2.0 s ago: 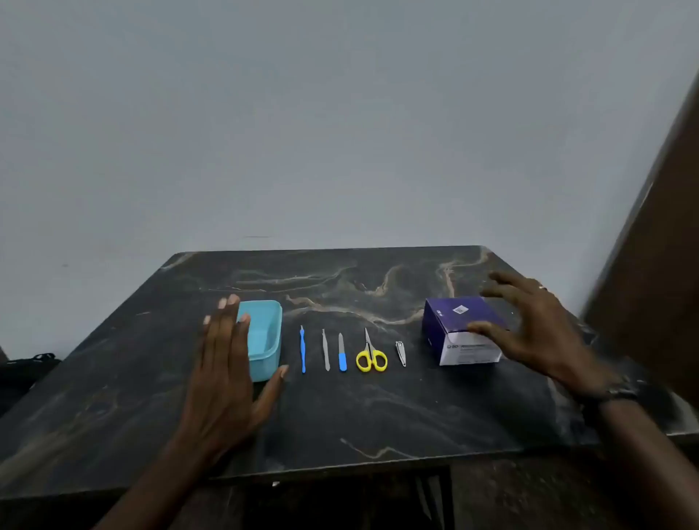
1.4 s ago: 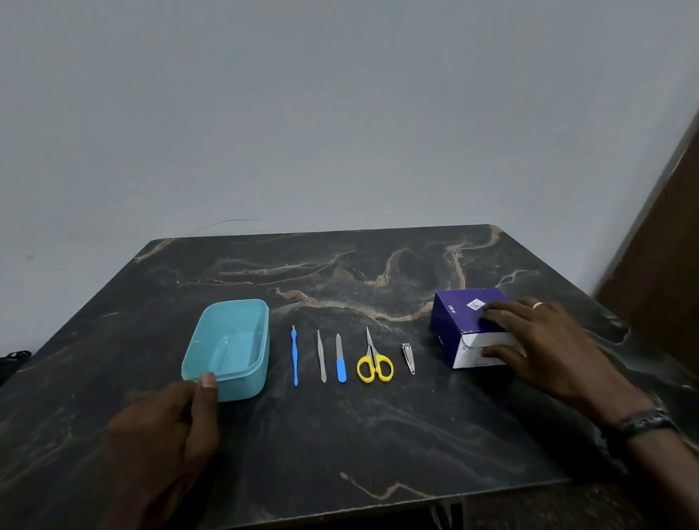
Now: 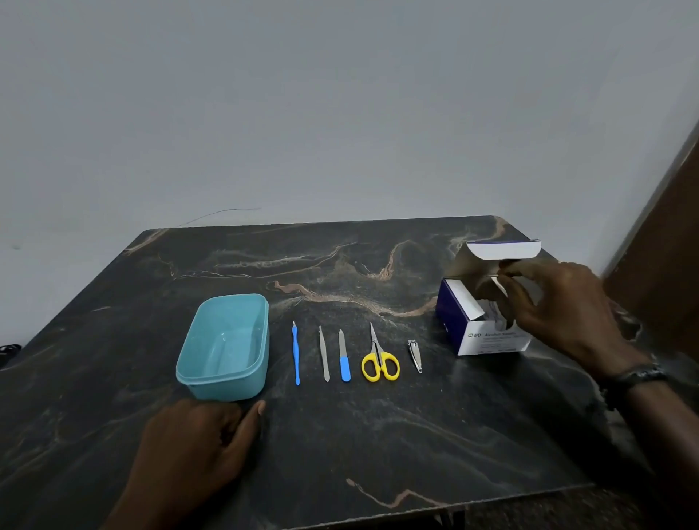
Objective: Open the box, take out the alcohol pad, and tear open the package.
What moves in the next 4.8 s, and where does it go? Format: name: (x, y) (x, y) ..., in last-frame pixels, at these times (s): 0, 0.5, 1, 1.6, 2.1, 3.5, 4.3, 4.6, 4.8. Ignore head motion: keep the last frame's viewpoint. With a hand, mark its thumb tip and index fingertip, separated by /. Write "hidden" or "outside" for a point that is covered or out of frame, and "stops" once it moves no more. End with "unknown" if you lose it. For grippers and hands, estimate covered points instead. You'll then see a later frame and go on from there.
printed alcohol pad wrapper: hidden hidden hidden hidden hidden (450, 314) (348, 281) (355, 283) (366, 278)
left hand: (261, 412)/(207, 450) (260, 409)/(206, 447) (261, 408)/(205, 449) (260, 409)/(205, 449) (260, 409)/(205, 448) (261, 407)/(214, 448) (283, 403)/(247, 440) (333, 303)/(332, 300) (348, 264)/(335, 242)
right hand: (505, 284)/(499, 277) (493, 316)/(483, 304) (501, 317)/(480, 310) (504, 313)/(486, 315) (496, 309)/(482, 306) (468, 317)/(462, 318) (361, 281)/(357, 278) (367, 282)/(366, 284) (377, 278)/(375, 282)

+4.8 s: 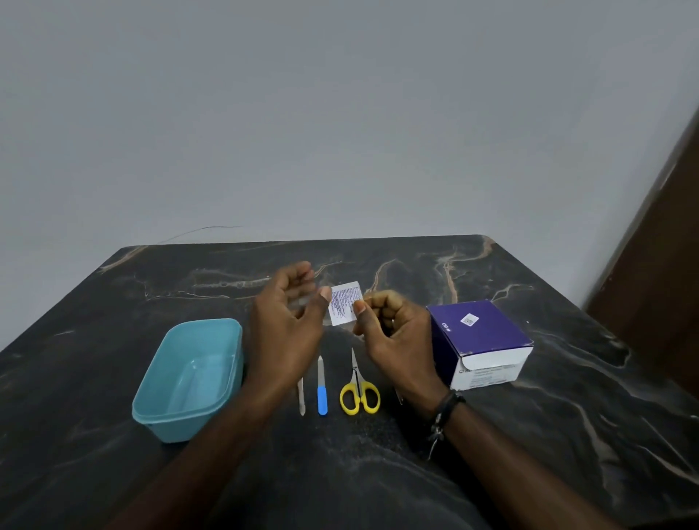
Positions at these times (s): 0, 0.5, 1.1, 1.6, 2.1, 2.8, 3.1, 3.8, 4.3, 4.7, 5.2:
printed alcohol pad wrapper: (345, 303) (327, 305) (331, 313) (332, 315) (331, 320) (338, 323) (341, 328) (329, 320) (323, 312) (368, 276) (381, 309)
left hand: (326, 289)/(312, 265) (318, 305)/(314, 292) (322, 312)/(321, 297) (323, 314)/(320, 298) (323, 314)/(322, 302) (328, 318)/(326, 303) (333, 323)/(339, 310) (318, 317)/(319, 308) (320, 313)/(312, 305) (305, 304)/(299, 295) (305, 303)/(299, 292)
right hand: (356, 303)/(354, 307) (354, 302)/(344, 303) (349, 313)/(340, 308) (352, 311)/(348, 310) (347, 322)/(348, 307) (352, 322)/(360, 309) (355, 327)/(368, 316) (376, 319)/(372, 318) (341, 316)/(337, 329) (401, 275)/(408, 277) (404, 299)/(399, 291)

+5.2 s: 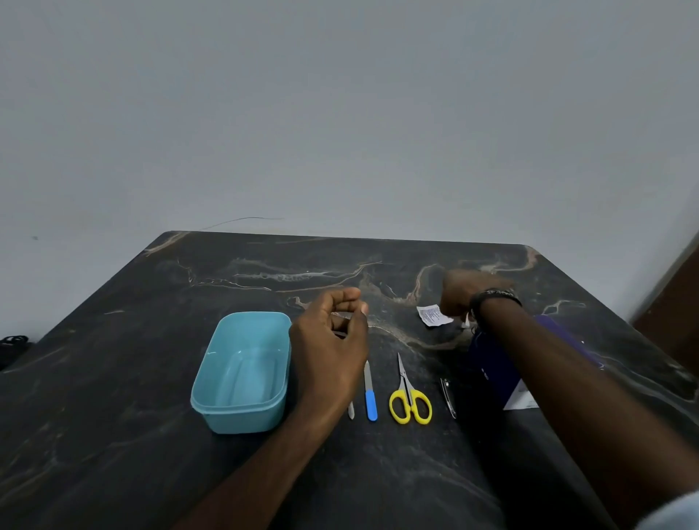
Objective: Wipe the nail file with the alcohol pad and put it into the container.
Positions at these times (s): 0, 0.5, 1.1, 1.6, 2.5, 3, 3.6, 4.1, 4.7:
slim all-blue manicure tool: hidden (319, 392) (353, 345) (386, 300) (406, 335) stops
left hand: (362, 304)/(360, 292) (321, 326)/(313, 329) (321, 357)/(318, 364) (382, 308)/(382, 316) (406, 343)/(402, 342) (407, 339)/(395, 338) (410, 347)/(406, 332) stops
right hand: (453, 307)/(446, 298) (410, 302)/(412, 291) (410, 313)/(410, 295) (409, 309)/(413, 304) (424, 303)/(426, 286) (422, 305)/(431, 279) (424, 306)/(427, 283) stops

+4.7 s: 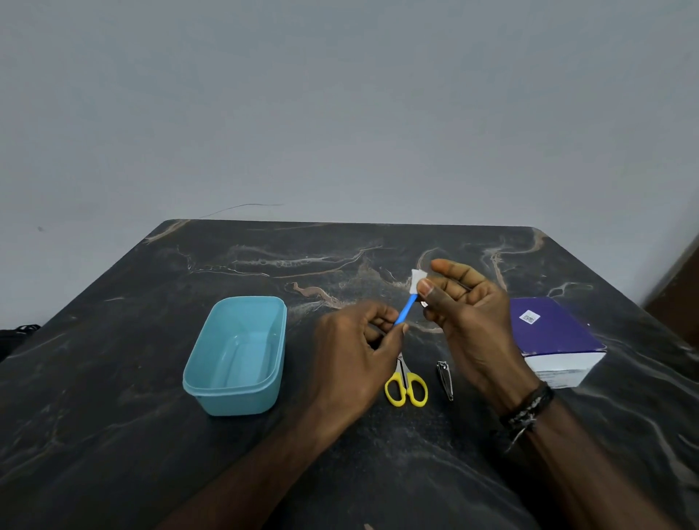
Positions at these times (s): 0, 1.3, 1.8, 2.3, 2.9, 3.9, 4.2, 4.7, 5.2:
white alcohol pad: (418, 281) (413, 284) (416, 281) (425, 273) (417, 275) (419, 280) (427, 276) (385, 313) (376, 328)
slim all-blue manicure tool: (399, 320) (396, 320) (395, 319) (397, 309) (397, 309) (404, 315) (398, 306) (352, 280) (354, 281)
left hand: (405, 325)/(400, 314) (400, 323)/(400, 319) (400, 322)/(401, 318) (401, 316)/(406, 308) (395, 310)/(406, 310) (402, 315)/(410, 322) (393, 304)/(402, 309) (360, 272)/(363, 282) (361, 273)/(366, 289)
right hand: (422, 288)/(427, 264) (418, 291)/(421, 270) (420, 289)/(425, 269) (430, 281)/(439, 266) (424, 284)/(432, 270) (420, 282)/(431, 265) (426, 280)/(436, 264) (385, 310)/(396, 286) (377, 324)/(380, 294)

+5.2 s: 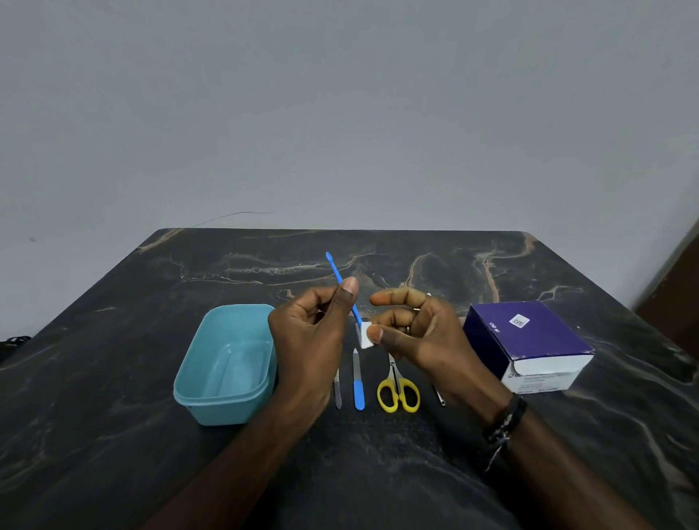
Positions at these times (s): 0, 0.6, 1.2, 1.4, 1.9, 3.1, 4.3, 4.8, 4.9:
white alcohol pad: (367, 334) (373, 334) (366, 339) (362, 343) (366, 342) (367, 348) (369, 346) (397, 301) (396, 300)
slim all-blue manicure tool: (344, 288) (338, 295) (347, 299) (349, 297) (356, 304) (363, 314) (369, 330) (399, 293) (398, 292)
left hand: (351, 280)/(356, 296) (339, 276)/(347, 294) (352, 287)/(357, 306) (354, 287)/(359, 305) (361, 290)/(366, 309) (369, 300)/(368, 322) (374, 308)/(370, 337) (404, 327)/(388, 316) (398, 328)/(387, 316)
right hand: (368, 331)/(371, 300) (374, 328)/(379, 303) (365, 333)/(369, 304) (360, 341)/(360, 312) (365, 340)/(360, 312) (365, 345)/(361, 313) (367, 349)/(363, 317) (396, 303)/(402, 285) (395, 302)/(399, 285)

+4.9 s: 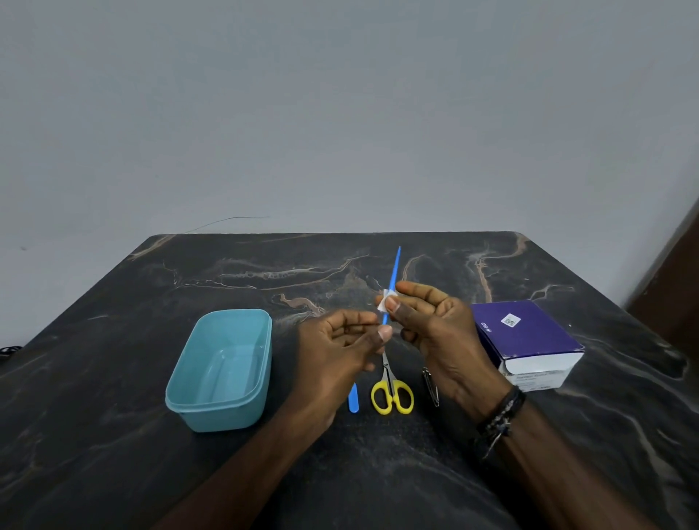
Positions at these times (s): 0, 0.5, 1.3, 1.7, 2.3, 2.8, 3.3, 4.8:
white alcohol pad: (388, 302) (398, 296) (380, 310) (409, 288) (415, 284) (427, 278) (383, 312) (353, 370)
slim all-blue manicure tool: (390, 294) (397, 302) (384, 301) (400, 305) (401, 307) (403, 308) (352, 300) (353, 336)
left hand: (390, 330)/(379, 318) (388, 335)/(388, 336) (379, 324)/(380, 333) (387, 330)/(391, 338) (384, 330)/(386, 335) (382, 330)/(383, 337) (324, 280)/(333, 293) (351, 299)/(352, 308)
right hand: (386, 304)/(391, 287) (397, 297)/(403, 280) (381, 309)/(384, 293) (407, 291)/(411, 275) (414, 287)/(421, 273) (425, 281)/(433, 268) (383, 314)/(387, 290) (344, 372)/(342, 346)

